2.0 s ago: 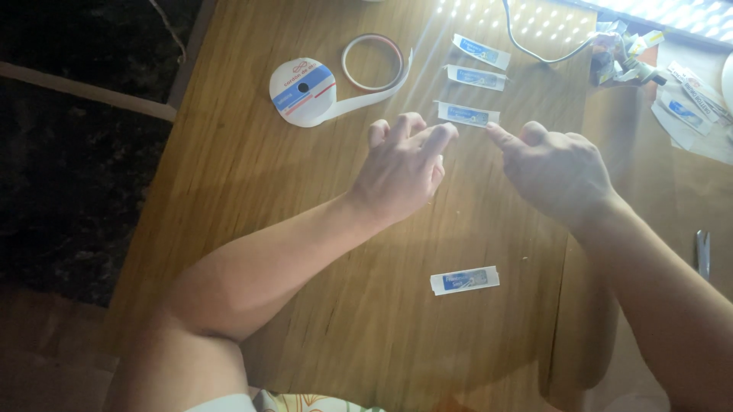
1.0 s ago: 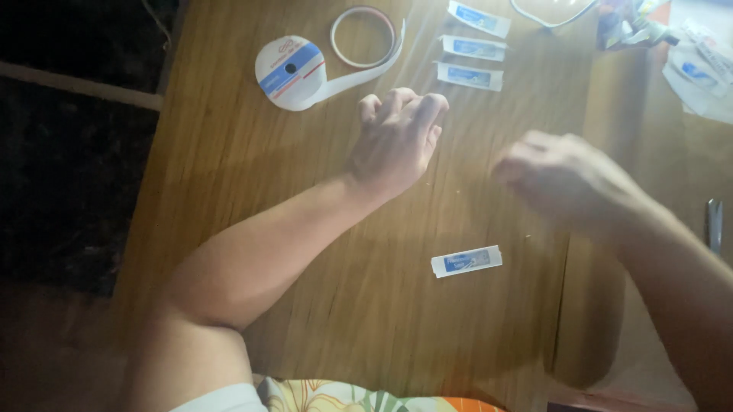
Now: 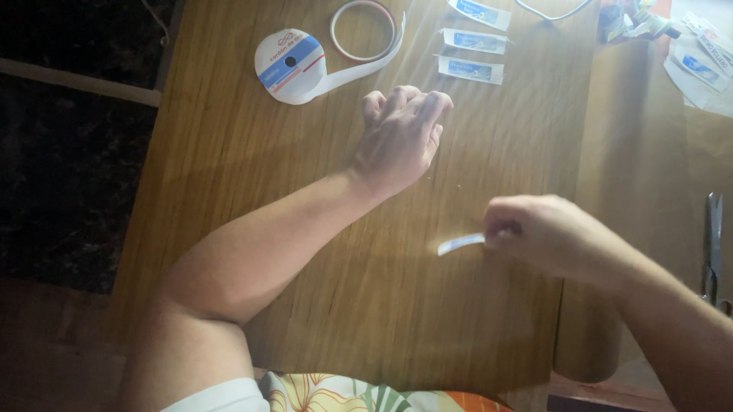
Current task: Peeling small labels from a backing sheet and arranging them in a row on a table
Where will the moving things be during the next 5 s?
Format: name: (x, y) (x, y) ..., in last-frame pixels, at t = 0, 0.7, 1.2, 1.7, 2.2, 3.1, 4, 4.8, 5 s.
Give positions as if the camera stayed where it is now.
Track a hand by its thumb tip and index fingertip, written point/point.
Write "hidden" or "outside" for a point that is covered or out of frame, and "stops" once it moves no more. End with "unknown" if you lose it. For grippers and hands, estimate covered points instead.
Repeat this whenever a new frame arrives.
white label with blue print: (467, 241) (471, 111) (471, 106) (469, 93) stops
white label with blue print: (700, 68) (700, 68) (700, 68) (700, 68) (700, 68) (698, 60) (522, 81) (477, 127) (476, 126)
left hand: (431, 128)/(443, 115) (407, 121)/(435, 104) (427, 126)/(449, 106) (435, 122)/(451, 97) (446, 129)/(467, 112) (445, 128)/(463, 118) (406, 113)/(439, 94) (431, 137)/(460, 121) (426, 141)/(456, 122)
right hand: (498, 241)/(496, 244) (498, 120)/(509, 94) (529, 143)/(501, 120) (518, 140)/(506, 112) outside (688, 77)/(708, 76) (570, 82)/(568, 70) (528, 172)/(502, 147) (523, 158)/(501, 139)

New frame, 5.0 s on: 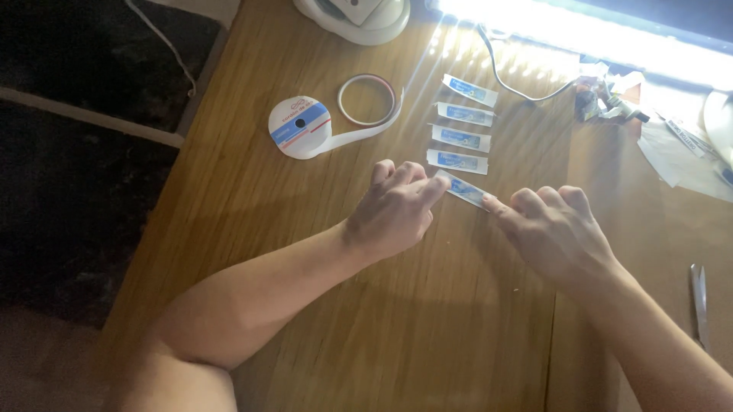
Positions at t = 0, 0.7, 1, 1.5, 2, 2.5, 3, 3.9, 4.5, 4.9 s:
left hand: (418, 200)/(446, 186) (422, 199)/(439, 188) (424, 201)/(441, 190) (428, 202)/(438, 195) (427, 201)/(437, 203) (423, 205)/(436, 202) (421, 197)/(447, 196) (427, 193)/(446, 199) (417, 200)/(443, 199) (421, 202)/(442, 204)
right hand: (509, 221)/(488, 202) (482, 205)/(486, 197) (485, 207)/(487, 201) (484, 201)/(489, 180) (477, 190)/(484, 172) (472, 197)/(484, 173) outside outside (724, 194)/outside (724, 197)/outside

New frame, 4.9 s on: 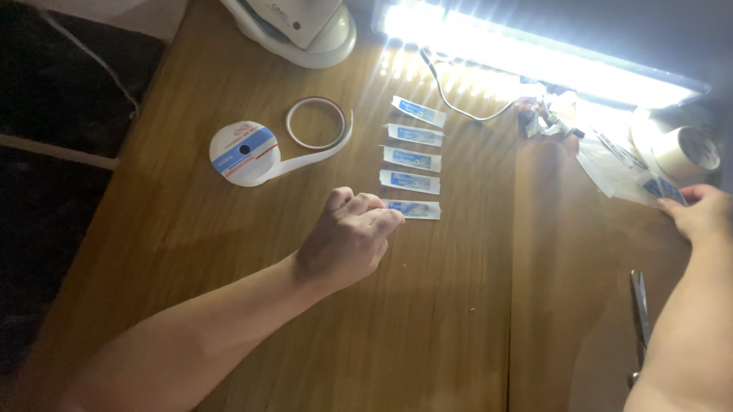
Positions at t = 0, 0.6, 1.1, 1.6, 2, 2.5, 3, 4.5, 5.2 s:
white label with blue print: (411, 209) (411, 209) (411, 209) (411, 209) (411, 209) (411, 209) (411, 209) (630, 144) (617, 167)
small stack of blue and white labels: (664, 189) (678, 154) (408, 237) (408, 234) (405, 232) (386, 181) (375, 170) (395, 174) (395, 187)
white label with blue print: hidden hidden hidden hidden hidden (450, 187) (404, 238) stops
left hand: (377, 224)/(398, 226) (381, 222)/(402, 215) (402, 247)/(421, 200) (404, 225)/(415, 215) (404, 226)/(414, 222) (377, 170)/(384, 169) (363, 168)/(371, 155) (372, 173)/(382, 163) (375, 180)/(386, 172)
right hand: (657, 201)/(674, 196) (664, 167)/(678, 153) (432, 249)/(443, 254) (439, 227)/(430, 229) (428, 239)/(430, 229) (492, 207)/(478, 190) (424, 239)/(430, 235) (649, 142)/(658, 146) (629, 168)/(641, 167)

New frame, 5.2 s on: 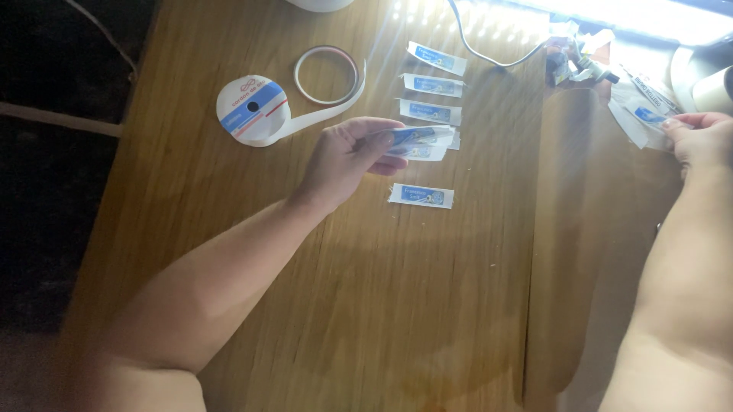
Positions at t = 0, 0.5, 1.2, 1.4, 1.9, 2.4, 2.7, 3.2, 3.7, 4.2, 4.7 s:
small stack of blue and white labels: (417, 142) (417, 147) (421, 149) (421, 150) (415, 149) (416, 150) (391, 107) stops
white label with blue print: hidden hidden hidden (421, 134) (421, 132) (448, 108) (433, 166) (421, 171) (422, 173) (426, 169) (431, 171)
left hand: (392, 136)/(403, 127) (393, 140)/(404, 136) (400, 147)/(415, 148) (398, 145)/(414, 143) (395, 139)/(410, 141) (391, 141)/(408, 134) (362, 109)/(376, 98) (360, 108)/(375, 98) (363, 111)/(375, 99) stops
right hand: (663, 117)/(676, 115) (552, 83)/(530, 91) (475, 142)/(451, 141) (478, 139)/(450, 133) (552, 96)/(498, 116) (519, 118)/(521, 126) (454, 165)/(461, 170) (445, 170)/(453, 170) (473, 183)/(446, 173) (481, 178)/(449, 174) (481, 208)/(449, 203)

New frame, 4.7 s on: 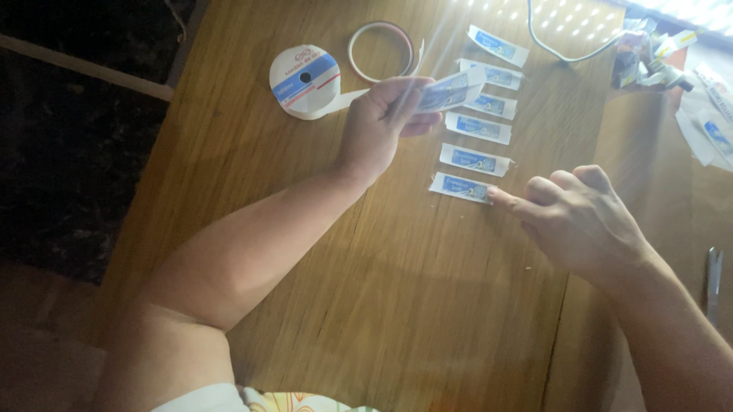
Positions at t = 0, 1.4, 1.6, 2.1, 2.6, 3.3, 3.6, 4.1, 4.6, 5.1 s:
small stack of blue and white labels: (449, 92) (461, 120) (465, 133) (468, 138) (478, 133) (483, 134) (492, 134) (491, 144) (490, 143) (497, 151)
white label with blue print: hidden hidden (471, 117) (464, 114) (523, 97) (574, 114) (644, 122) (722, 132) (718, 135) hidden
left hand: (421, 93)/(435, 82) (437, 112)/(452, 102) (437, 112)/(453, 106) (441, 136)/(450, 112) (452, 135)/(460, 115) (453, 135)/(461, 122) (456, 133)/(460, 130) (454, 136)/(459, 131) (454, 139)/(459, 133) (460, 148)/(465, 138)
right hand: (524, 206)/(491, 197) (490, 111)/(502, 92) (487, 121)/(494, 100) (492, 111)/(497, 106) (634, 91)/(570, 103) (615, 122)/(642, 91) unknown

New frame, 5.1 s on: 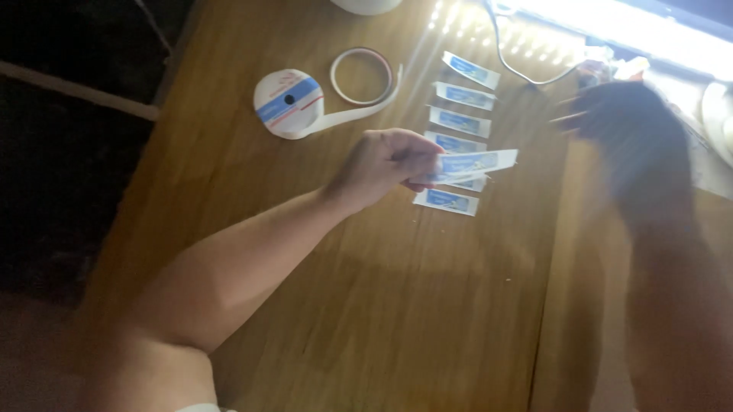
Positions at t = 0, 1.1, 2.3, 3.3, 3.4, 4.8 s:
small stack of blue and white labels: (472, 165) (451, 167) (412, 154) stops
white label with blue print: hidden (455, 162) (439, 226) (439, 228) (440, 229) (442, 238)
left hand: (436, 163)/(442, 153) (427, 158)/(435, 147) (401, 129)/(407, 131) (393, 134)/(405, 133) stops
right hand: (623, 104)/(584, 105) (490, 161)/(483, 163) (470, 234)/(464, 235) (473, 236)/(470, 239) (474, 236)/(470, 238) (480, 232)/(479, 233)

